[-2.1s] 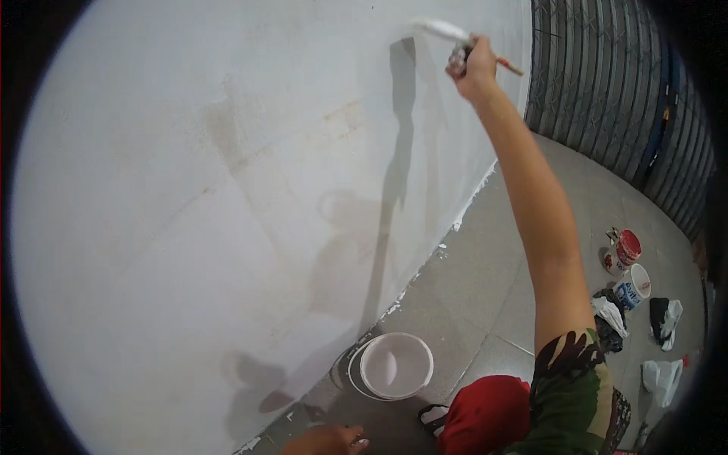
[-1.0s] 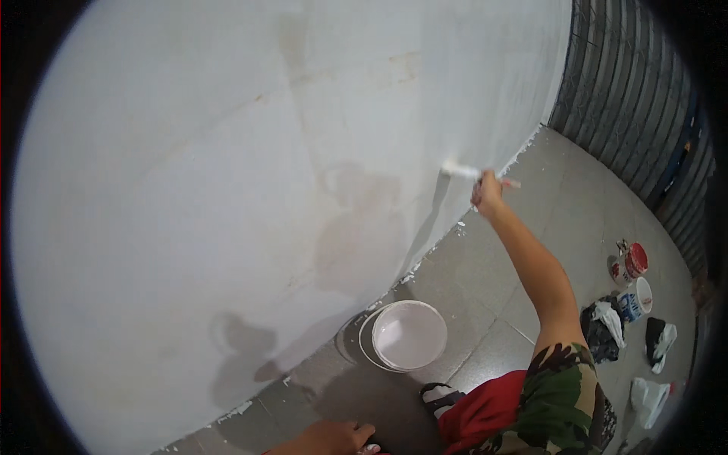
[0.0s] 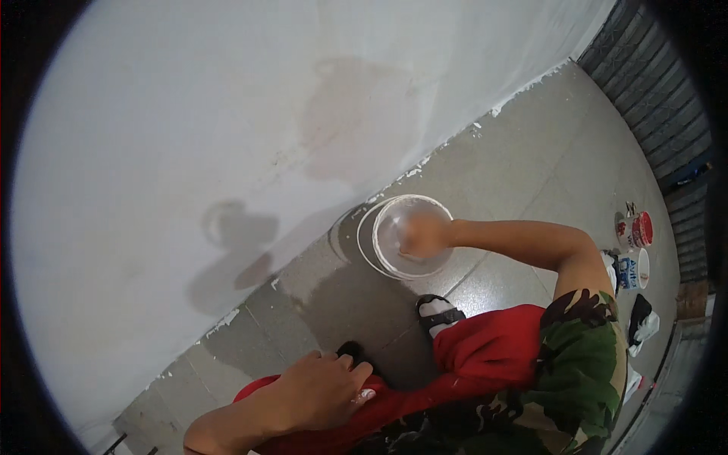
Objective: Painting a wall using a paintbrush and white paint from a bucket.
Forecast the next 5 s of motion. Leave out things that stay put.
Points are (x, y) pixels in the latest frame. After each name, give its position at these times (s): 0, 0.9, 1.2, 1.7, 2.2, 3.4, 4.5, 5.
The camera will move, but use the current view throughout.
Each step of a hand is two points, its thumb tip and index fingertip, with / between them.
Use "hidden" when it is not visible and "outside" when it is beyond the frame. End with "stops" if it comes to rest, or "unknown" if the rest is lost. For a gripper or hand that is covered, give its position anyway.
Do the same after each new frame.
wide paintbrush with wooden handle: (409, 242) (398, 237) (398, 237) (406, 230) (442, 210) (467, 187) (468, 66) (437, 162)
left hand: (371, 391)/(353, 378) (370, 390)/(351, 378) (370, 390)/(351, 378) (367, 389)/(352, 377) (365, 351)/(353, 339) (321, 317)/(315, 329) (265, 323)/(262, 326) (265, 320)/(263, 324)
right hand: (403, 246)/(415, 243) (403, 254)/(408, 247) (401, 256)/(407, 249) (404, 224)/(414, 230) (443, 193)/(451, 207) (482, 188)/(473, 195) (479, 63)/(462, 76) (444, 159)/(438, 167)

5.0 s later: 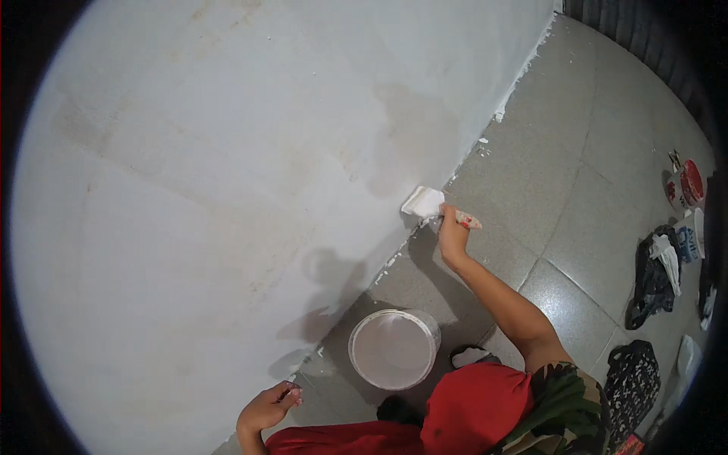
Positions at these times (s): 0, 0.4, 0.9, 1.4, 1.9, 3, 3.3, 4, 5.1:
wide paintbrush with wooden handle: (438, 208) (422, 105) (433, 164) (449, 185) (383, 132) (419, 227) (386, 183) (414, 209) (415, 176)
right hand: (444, 202)/(441, 213) (439, 99)/(433, 118) (438, 157)/(432, 170) (456, 180)/(450, 190) (401, 126)/(391, 148) (424, 221)/(421, 233) (398, 175)/(391, 195) (418, 202)/(414, 214) (430, 171)/(421, 185)

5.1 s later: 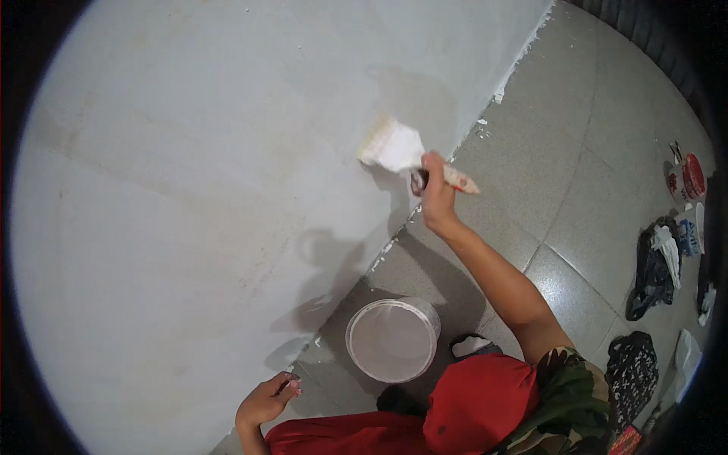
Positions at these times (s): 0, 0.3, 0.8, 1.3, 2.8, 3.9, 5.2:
wide paintbrush with wooden handle: (414, 157) (436, 206) (412, 156) (432, 186) (437, 226) (409, 338) (392, 339)
left hand: (293, 380)/(297, 382) (293, 384)/(296, 382) (295, 383)/(298, 379) (294, 385)/(296, 382) (298, 388)/(299, 387) outside/(355, 449) outside/(356, 441)
right hand: (430, 153)/(420, 167) (439, 201)/(438, 207) (424, 153)/(416, 164) (435, 181)/(430, 190) (449, 213)/(447, 229) (412, 339)/(414, 329) (394, 346)/(393, 331)

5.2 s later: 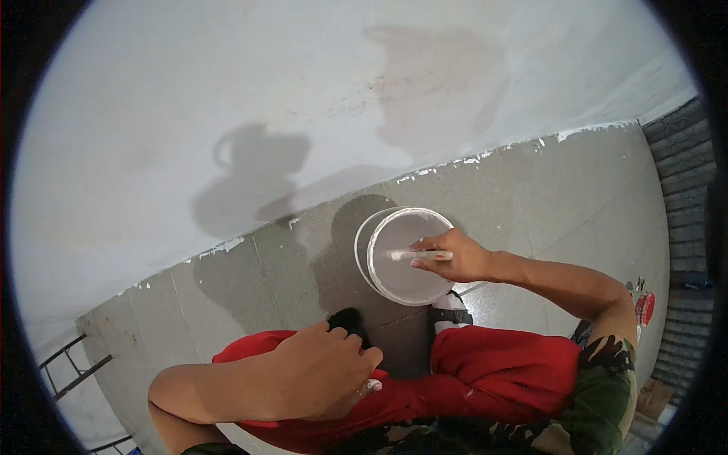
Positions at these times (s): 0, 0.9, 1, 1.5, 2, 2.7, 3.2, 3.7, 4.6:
wide paintbrush with wooden handle: (414, 255) (468, 248) (466, 249) (406, 255) (405, 258) (401, 249) (405, 257) (397, 253) (458, 249)
left hand: (374, 384)/(354, 363) (374, 371)/(358, 348) (372, 367)/(355, 346) (380, 366)/(364, 343) (375, 349)/(361, 326) (376, 337)/(363, 317) (376, 343)/(363, 323) (369, 349)/(352, 328) (365, 347)/(343, 329)
right hand: (419, 263)/(414, 248) (475, 246)/(478, 249) (466, 249)/(474, 257) (406, 264)/(414, 256) (406, 262)/(413, 252) (400, 259)/(398, 252) (399, 264)/(399, 250) (401, 261)/(402, 249) (469, 232)/(471, 247)

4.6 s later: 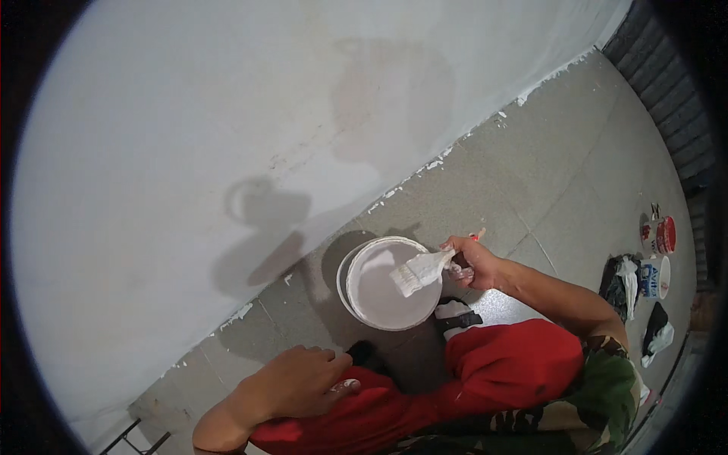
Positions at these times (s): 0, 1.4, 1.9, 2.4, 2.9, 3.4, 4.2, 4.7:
wide paintbrush with wooden handle: (437, 263) (470, 139) (472, 98) (456, 121) (486, 0) hidden hidden (432, 42)
left hand: (355, 383)/(336, 370) (352, 402)/(329, 393) (329, 408)/(320, 386) (312, 399)/(308, 373) (306, 385)/(305, 364) (305, 381)/(299, 361) (313, 376)/(309, 357) (306, 381)/(304, 361)
right hand: (444, 242)/(449, 256) (499, 142)/(480, 148) (501, 101)/(484, 115) (473, 109)/(463, 122) outside/(495, 10) unknown

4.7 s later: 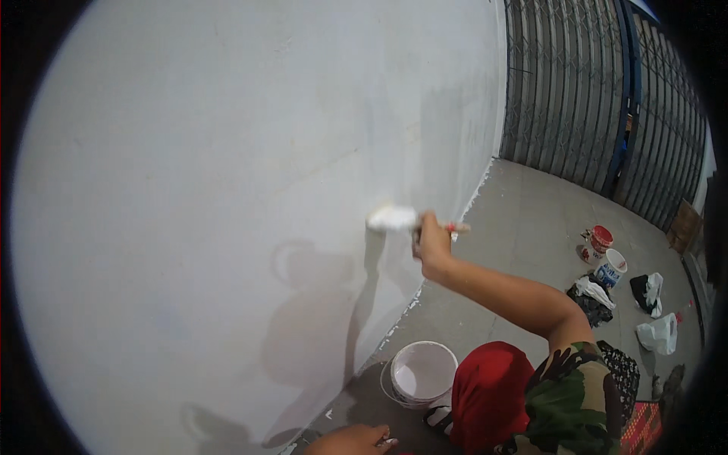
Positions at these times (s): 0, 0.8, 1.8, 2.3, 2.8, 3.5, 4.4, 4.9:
wide paintbrush with wooden handle: (413, 222) (426, 204) (439, 222) (450, 73) (438, 203) (431, 259) (422, 288) (412, 283)
left hand: (395, 442)/(384, 436) (392, 447)/(381, 440) (394, 441)/(381, 440) (393, 440)/(379, 434) (397, 436)/(383, 437) (389, 451)/(377, 448) (378, 443)/(364, 448) (372, 438)/(357, 445)
right hand: (423, 206)/(423, 221) (434, 195)/(429, 207) (444, 205)/(443, 215) (459, 72)/(455, 80) (445, 188)/(444, 196) (438, 246)/(435, 255) (428, 278)/(423, 288) (419, 278)/(412, 287)

